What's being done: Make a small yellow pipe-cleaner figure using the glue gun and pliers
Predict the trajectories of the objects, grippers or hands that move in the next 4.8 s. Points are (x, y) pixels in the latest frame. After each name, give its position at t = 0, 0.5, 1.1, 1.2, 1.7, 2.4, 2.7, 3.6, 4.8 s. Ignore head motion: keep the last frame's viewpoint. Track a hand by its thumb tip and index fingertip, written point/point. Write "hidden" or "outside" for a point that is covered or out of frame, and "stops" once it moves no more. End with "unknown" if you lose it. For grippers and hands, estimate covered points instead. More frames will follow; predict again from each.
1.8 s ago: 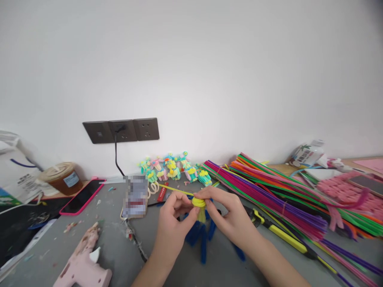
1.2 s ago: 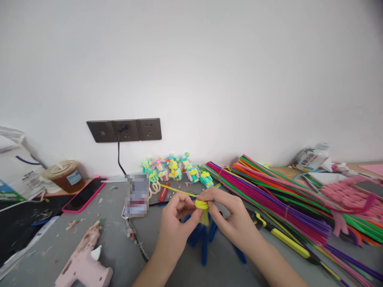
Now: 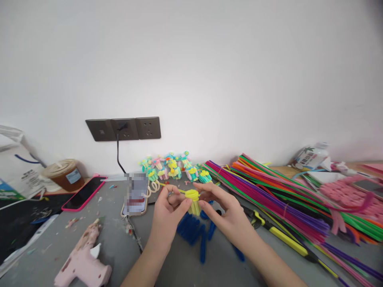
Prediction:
small yellow pipe-cleaner figure: (193, 200) (194, 201) (191, 197) (192, 196) (191, 198) (193, 195) (195, 194) (188, 194) (194, 195)
left hand: (191, 197)/(178, 196) (192, 198)/(178, 200) (191, 196)/(181, 201) (191, 197)/(184, 201) (194, 201)/(184, 194) (189, 195)/(187, 187) (185, 190)/(186, 185) (195, 197)/(193, 194) (193, 201)/(189, 192)

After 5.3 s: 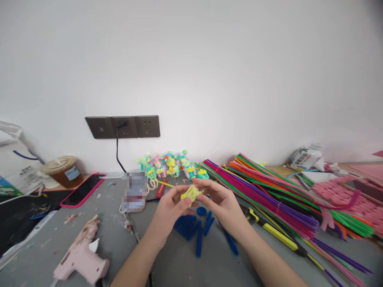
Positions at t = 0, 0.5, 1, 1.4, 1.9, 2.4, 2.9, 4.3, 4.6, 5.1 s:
small yellow pipe-cleaner figure: (190, 194) (190, 202) (187, 195) (189, 198) (186, 196) (174, 189) (173, 191) stops
black and yellow pliers: (251, 217) (251, 217) (251, 217) (251, 217) (268, 221) (207, 195) (203, 203) (199, 208) stops
left hand: (193, 195)/(193, 188) (199, 208)/(200, 197) (195, 202)/(196, 195) (197, 204)/(197, 199) (195, 201)/(192, 198) (181, 190)/(182, 190) (178, 193)/(180, 188) (174, 193)/(179, 185) (175, 192)/(178, 183) (175, 192)/(178, 182)
right hand: (196, 193)/(192, 182) (196, 199)/(188, 179) (211, 185)/(204, 176) (251, 244)/(256, 215) (275, 240)/(262, 211) (220, 204)/(213, 184) (220, 215)/(209, 194) (216, 221)/(207, 204) (216, 219)/(207, 201) (217, 219)/(207, 200)

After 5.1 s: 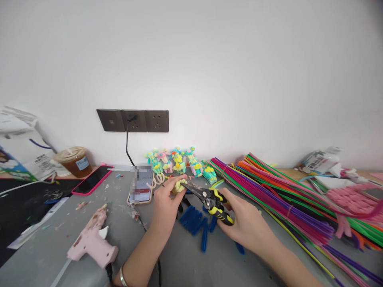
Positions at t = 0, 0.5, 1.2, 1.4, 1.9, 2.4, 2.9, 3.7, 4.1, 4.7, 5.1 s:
black and yellow pliers: (215, 203) (215, 205) (220, 193) (218, 194) (221, 193) (218, 201) (216, 204) stops
right hand: (223, 216)/(214, 197) (224, 217)/(216, 202) (224, 209)/(220, 191) (225, 207)/(222, 188) (226, 207)/(223, 185) (226, 212)/(217, 190) (226, 214)/(215, 193) (224, 218)/(213, 195) (226, 220)/(215, 203) (227, 221)/(217, 205) (228, 222)/(218, 206)

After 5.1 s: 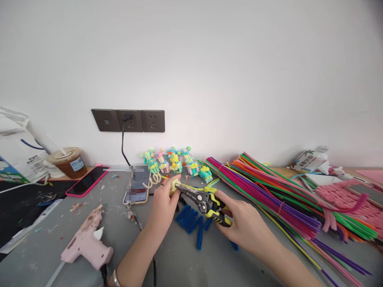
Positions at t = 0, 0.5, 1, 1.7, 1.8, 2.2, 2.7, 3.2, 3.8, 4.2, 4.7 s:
small yellow pipe-cleaner figure: (175, 186) (175, 186) (175, 186) (177, 184) (178, 183) (181, 184) (181, 183) (181, 182) (182, 182) (181, 182) (184, 186)
black and yellow pliers: (212, 205) (210, 204) (209, 208) (212, 203) (213, 201) (213, 201) (212, 201) (213, 204) (212, 201) (212, 203) (216, 198)
left hand: (175, 189)/(181, 176) (174, 192)/(182, 177) (174, 190)/(181, 175) (183, 189)/(186, 176) (183, 187)/(187, 178) (185, 189)/(190, 180) (186, 190)/(190, 180) (185, 189)/(189, 179) (185, 189)/(190, 181) (186, 189)/(190, 186) (190, 191)/(190, 183)
right hand: (223, 220)/(213, 205) (219, 217)/(209, 197) (218, 223)/(211, 211) (221, 215)/(212, 198) (222, 213)/(213, 196) (223, 212)/(213, 193) (221, 212)/(214, 198) (222, 216)/(215, 201) (220, 213)/(214, 200) (220, 215)/(216, 205) (219, 209)/(217, 197)

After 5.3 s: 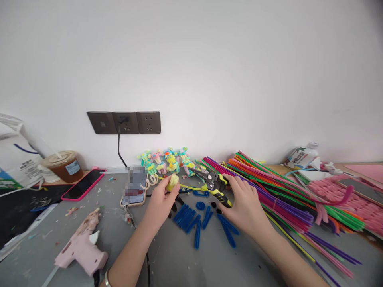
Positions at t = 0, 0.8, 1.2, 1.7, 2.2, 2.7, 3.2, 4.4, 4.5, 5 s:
black and yellow pliers: (216, 186) (210, 199) (210, 199) (211, 201) (211, 199) (214, 193) (209, 201) (214, 190) stops
left hand: (180, 183)/(179, 178) (181, 188)/(186, 183) (181, 191)/(184, 187) (182, 192)/(185, 188) (182, 190)/(178, 196) (183, 190)/(183, 187) (179, 189)/(182, 184) (180, 185)/(182, 178) (180, 185)/(182, 180) (179, 183)/(180, 183)
right hand: (222, 199)/(220, 177) (218, 209)/(208, 185) (219, 210)/(209, 188) (222, 212)/(209, 195) (221, 212)/(209, 195) (218, 208)/(213, 183) (218, 214)/(206, 191) (223, 204)/(216, 182) (222, 203)/(216, 181) (222, 199)/(217, 177)

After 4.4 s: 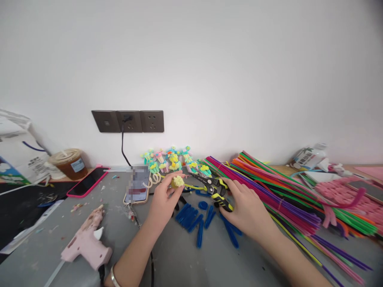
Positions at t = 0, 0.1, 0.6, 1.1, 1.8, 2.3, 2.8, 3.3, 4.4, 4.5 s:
small yellow pipe-cleaner figure: (178, 182) (176, 182) (172, 183) (167, 185) (175, 190) (177, 182) stops
black and yellow pliers: (217, 190) (217, 191) (219, 190) (216, 194) (221, 187) (222, 185) (215, 194) (211, 200) (211, 203) (211, 203)
left hand: (182, 184)/(185, 177) (182, 184)/(185, 179) (182, 181)/(183, 181) (183, 184)/(172, 190) (187, 188)/(181, 193) (184, 182)/(189, 187) (182, 184)/(183, 188) (181, 187)/(189, 183) (180, 187)/(186, 177) (180, 186)/(187, 177)
right hand: (225, 203)/(219, 182) (225, 203)/(219, 180) (225, 199)/(220, 176) (227, 201)/(214, 178) (225, 200)/(221, 176) (225, 199)/(221, 176) (222, 207)/(214, 181) (222, 212)/(209, 188) (222, 218)/(208, 197) (221, 218)/(208, 197)

